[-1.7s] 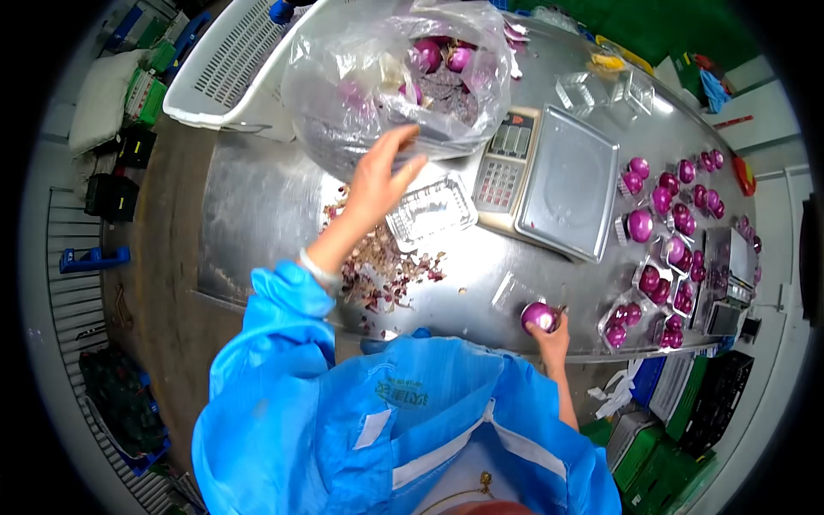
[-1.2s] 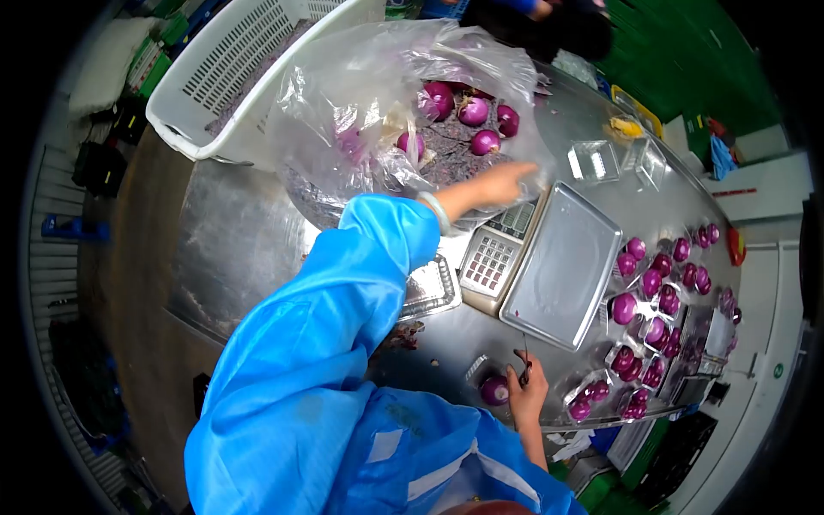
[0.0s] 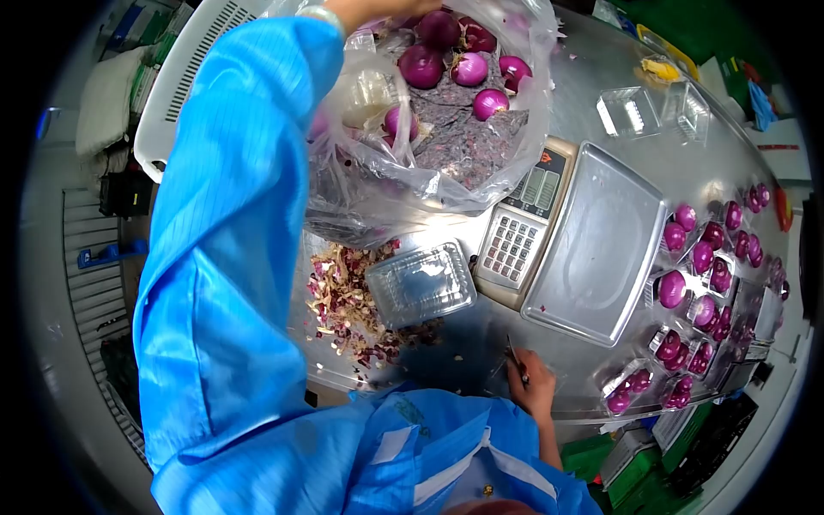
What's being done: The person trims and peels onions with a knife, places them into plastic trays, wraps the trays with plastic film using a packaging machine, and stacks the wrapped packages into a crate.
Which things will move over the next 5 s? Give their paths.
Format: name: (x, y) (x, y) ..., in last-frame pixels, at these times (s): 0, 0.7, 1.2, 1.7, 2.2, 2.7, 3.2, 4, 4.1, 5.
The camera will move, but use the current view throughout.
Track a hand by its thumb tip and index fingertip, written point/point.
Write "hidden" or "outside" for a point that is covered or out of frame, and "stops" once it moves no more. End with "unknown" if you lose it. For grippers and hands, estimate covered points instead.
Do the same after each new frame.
small knife with yellowish handle: hidden (522, 365) (414, 456) (334, 470) (288, 491) (350, 476) (335, 479) (312, 479) (318, 477) outside
dark red onion: (436, 30) (448, 19) (380, 363) (334, 428) (288, 410) (333, 427) (334, 433) (305, 436) (311, 439) (375, 418)

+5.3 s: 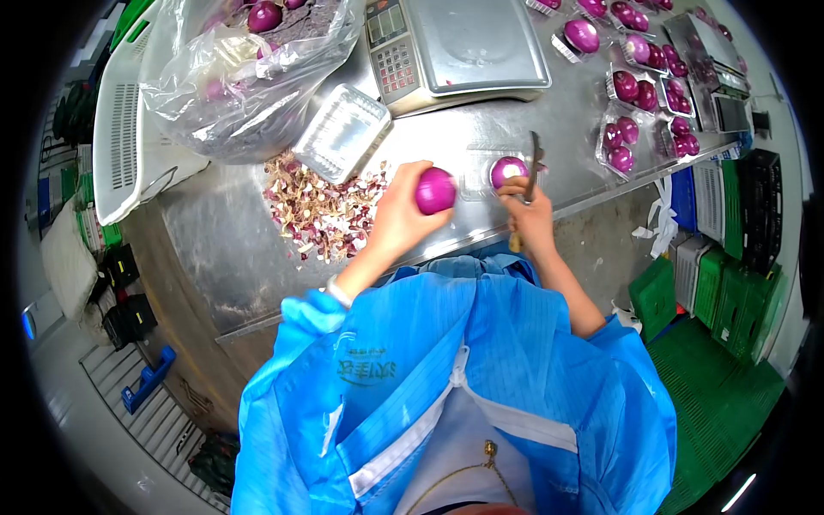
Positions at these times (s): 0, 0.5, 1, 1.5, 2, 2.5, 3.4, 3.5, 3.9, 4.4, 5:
small knife with yellowish handle: (529, 188) (553, 184) (516, 159) (540, 158) (530, 170) (542, 173) (549, 170) stops
light purple peeled onion: (509, 174) (509, 174) (512, 176) (512, 179) (502, 176) (484, 146) (748, 167) (760, 158) (766, 118) (750, 64) (739, 56)
dark red onion: (434, 191) (482, 166) (485, 166) (480, 170) (469, 174) (471, 183) (746, 153) (756, 143) (758, 111) (744, 62) (730, 53)
clear plastic tray: (497, 174) (497, 174) (497, 174) (496, 172) (485, 174) (475, 162) (744, 157) (754, 148) (759, 115) (745, 63) (729, 54)
left hand: (444, 209)/(428, 166) (489, 186)/(488, 150) (489, 182)/(487, 151) (486, 181)/(467, 150) (452, 192)/(448, 165) (478, 224)/(461, 177) (739, 157)/(732, 133) (750, 149)/(743, 126) (760, 119)/(750, 94) (749, 72)/(735, 52) (729, 56)/(722, 35)
right hand: (503, 198)/(504, 185) (533, 194)/(546, 177) (513, 189)/(524, 160) (529, 180)/(544, 164) (524, 189)/(531, 178) (568, 190)/(571, 160) (763, 177)/(759, 167) (772, 168)/(768, 158) (767, 129)/(773, 115) unknown

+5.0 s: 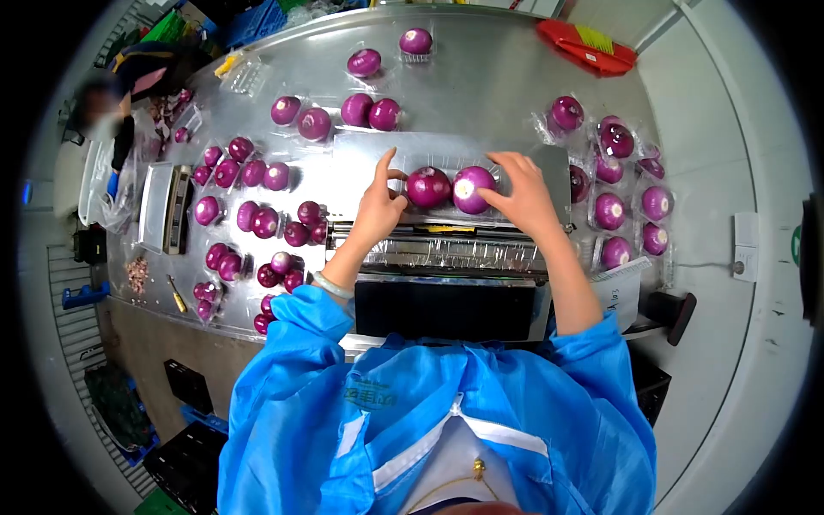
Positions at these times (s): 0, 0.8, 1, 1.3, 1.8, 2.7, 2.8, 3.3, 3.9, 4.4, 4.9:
light purple peeled onion: (472, 189) (480, 183) (475, 186) (476, 186) (474, 196) (478, 195) (478, 195) (478, 195) (480, 299) (472, 318) (476, 355)
dark red onion: (427, 188) (427, 181) (429, 182) (433, 182) (432, 191) (434, 190) (434, 190) (434, 190) (424, 292) (433, 309) (442, 334)
clear plastic tray: (449, 188) (449, 188) (449, 188) (449, 188) (449, 188) (449, 188) (449, 188) (449, 188) (450, 295) (450, 313) (457, 344)
clear plastic wrapping film: (444, 250) (444, 250) (444, 250) (444, 250) (444, 250) (450, 256) (456, 259) (451, 183) (449, 283) (445, 308) (456, 339)
left hand: (401, 199)/(396, 152) (431, 199)/(415, 164) (434, 201)/(420, 164) (441, 207)/(420, 162) (440, 209)/(419, 171) (379, 247)/(370, 257) (347, 236)/(347, 249) (421, 146)/(416, 148) (400, 243)/(409, 274) (399, 294)/(389, 288) (411, 296)/(415, 283)
right hand: (479, 194)/(486, 157) (475, 209)/(493, 163) (474, 210)/(478, 164) (477, 218)/(489, 165) (467, 194)/(473, 174) (534, 264)/(537, 273) (565, 265)/(560, 275) (484, 150)/(484, 158) (498, 261)/(493, 266) (503, 307)/(508, 300) (524, 356)/(528, 355)

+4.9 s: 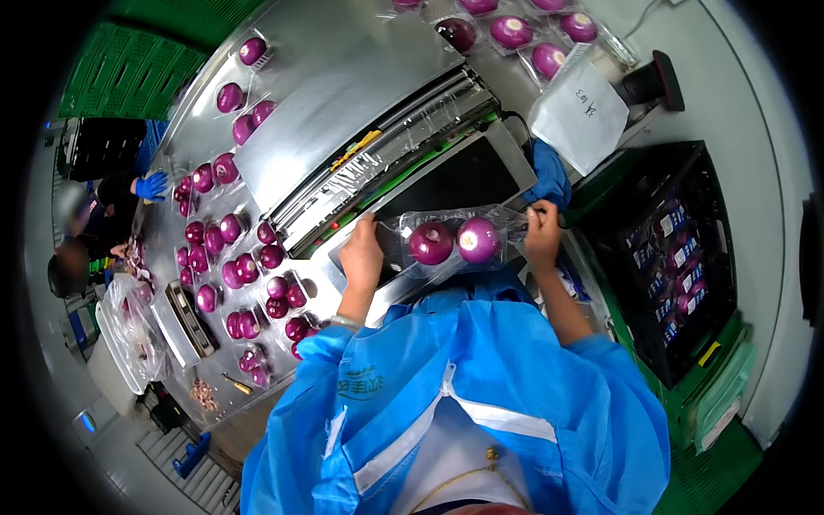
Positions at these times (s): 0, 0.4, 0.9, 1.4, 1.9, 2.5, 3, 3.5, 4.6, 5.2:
light purple peeled onion: (478, 239) (492, 319) (614, 261) (683, 218) (660, 194) hidden hidden hidden hidden hidden
dark red onion: (431, 243) (431, 290) (597, 350) (701, 202) (674, 179) hidden hidden hidden hidden hidden
clear plastic tray: (453, 242) (462, 302) (612, 345) (692, 209) (665, 188) hidden hidden hidden hidden hidden
clear tray with two onions: (239, 272) (239, 272) (239, 272) (239, 272) (239, 272) (239, 272) (235, 276) (186, 261) (329, 102) (329, 102)
clear plastic wrapping film: (453, 239) (464, 297) (597, 339) (698, 212) (666, 189) hidden hidden hidden hidden hidden
clear plastic wrapping film: hidden hidden hidden hidden hidden (372, 173) (372, 173) (372, 173) (386, 163) (299, 86)
left hand: (374, 228)/(368, 214) (465, 248)/(464, 219) (600, 312)/(606, 282) (599, 220)/(597, 207) (533, 217)/(532, 212) (235, 306)/(226, 301) (229, 293)/(226, 284) (201, 294)/(189, 277) (314, 197)/(294, 207) (180, 142)/(194, 133)
right hand: (530, 209)/(533, 205) (471, 284)/(461, 285) (627, 352)/(629, 294) (710, 217)/(702, 207) (686, 188)/(685, 189) (498, 162)/(485, 156) (366, 206)/(351, 204) (265, 215)/(257, 203) (437, 106)/(448, 106) outside

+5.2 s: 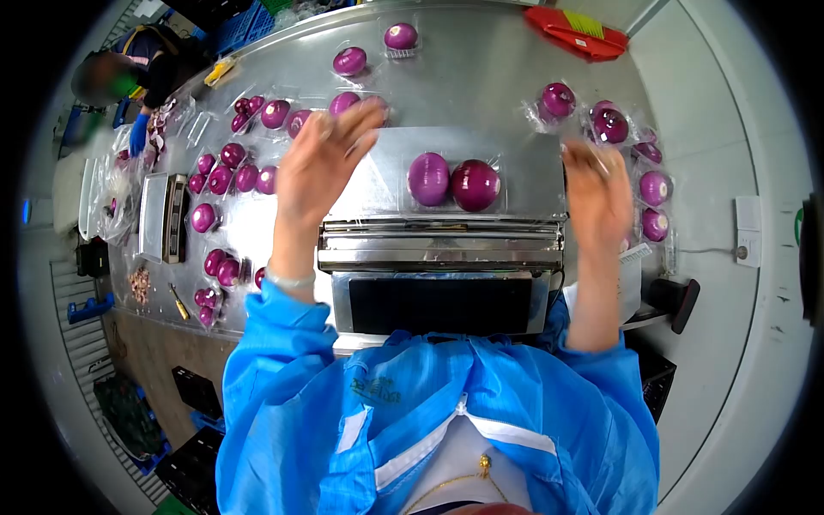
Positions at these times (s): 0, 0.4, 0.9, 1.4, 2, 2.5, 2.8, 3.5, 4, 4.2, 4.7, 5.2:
clear tray with two onions: (453, 182) (449, 186) (450, 283) (449, 305) (455, 341) (449, 432) (533, 470) (578, 391) hidden hidden hidden hidden
clear plastic tray: (257, 180) (257, 180) (257, 180) (257, 180) (257, 180) (257, 180) (257, 180) (257, 180) (257, 180) (257, 180) (263, 180) (236, 196)
purple peeled onion: (247, 178) (247, 178) (247, 178) (247, 178) (247, 178) (247, 178) (247, 178) (247, 178) (247, 178) (247, 178) (252, 179) (222, 203)
red-purple peeled onion: (268, 180) (268, 180) (268, 180) (268, 180) (268, 180) (268, 180) (268, 180) (268, 180) (268, 180) (268, 180) (274, 180) (250, 190)
clear plastic wrapping film: (457, 174) (448, 190) (449, 274) (445, 299) (453, 335) (441, 419) (516, 451) (575, 388) hidden hidden hidden hidden
left hand: (317, 128)/(336, 131) (422, 149)/(418, 156) (403, 231)/(406, 271) (394, 292)/(383, 289) (438, 304)/(450, 292) (500, 443)/(521, 432) (542, 463)/(558, 452) (551, 392)/(556, 393) (445, 328)/(450, 322) (268, 243)/(265, 230) (245, 196)/(243, 193) (231, 226)/(225, 211)
right hand: (604, 159)/(587, 155) (473, 150)/(477, 157) (492, 242)/(487, 263) (504, 298)/(509, 287) (506, 342)/(506, 335) (479, 390)/(477, 379) (556, 479)/(564, 449) (597, 406)/(589, 393) (615, 416)/(621, 419) (603, 401)/(619, 397) (461, 356)/(457, 345) (428, 313)/(420, 303)

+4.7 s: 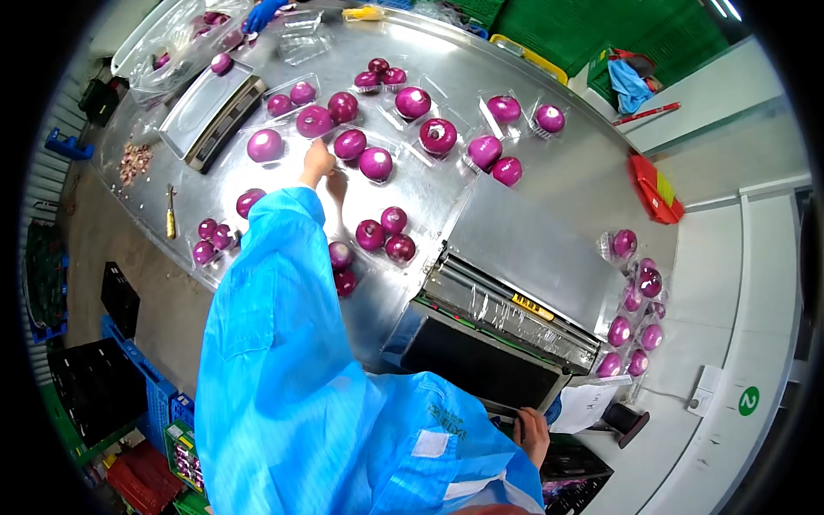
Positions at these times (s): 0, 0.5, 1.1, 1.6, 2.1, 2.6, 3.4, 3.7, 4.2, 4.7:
clear plastic tray: (363, 156) (372, 166) (569, 284) (578, 289) (560, 283) (558, 278) (558, 278) (553, 285) (525, 379) (507, 378)
purple peeled onion: (350, 145) (347, 159) (554, 265) (566, 272) (546, 266) (547, 263) (547, 263) (542, 271) (514, 365) (498, 367)
red-purple peeled onion: (375, 164) (385, 170) (566, 287) (569, 291) (564, 289) (567, 289) (567, 289) (564, 295) (537, 387) (515, 386)
clear plastic wrapping film: (518, 322) (518, 322) (518, 322) (518, 322) (518, 322) (517, 323) (556, 263) (540, 282) (511, 365) (492, 367)
left hand: (329, 157)/(327, 151) (337, 190)/(338, 168) (534, 280)/(537, 261) (564, 290)/(588, 267) (562, 256)/(552, 231) (479, 281)/(466, 276) (568, 219)/(559, 221) (571, 253)/(548, 253) (541, 338)/(504, 353) (479, 354)/(472, 346)
right hand: (519, 422)/(522, 413) (514, 381)/(513, 372) (570, 304)/(591, 279) (576, 311)/(593, 284) (593, 300)/(600, 285) (592, 351)/(599, 349) (616, 263)/(612, 262) (594, 274)/(580, 277) (572, 365)/(557, 361) (551, 386)/(552, 381)

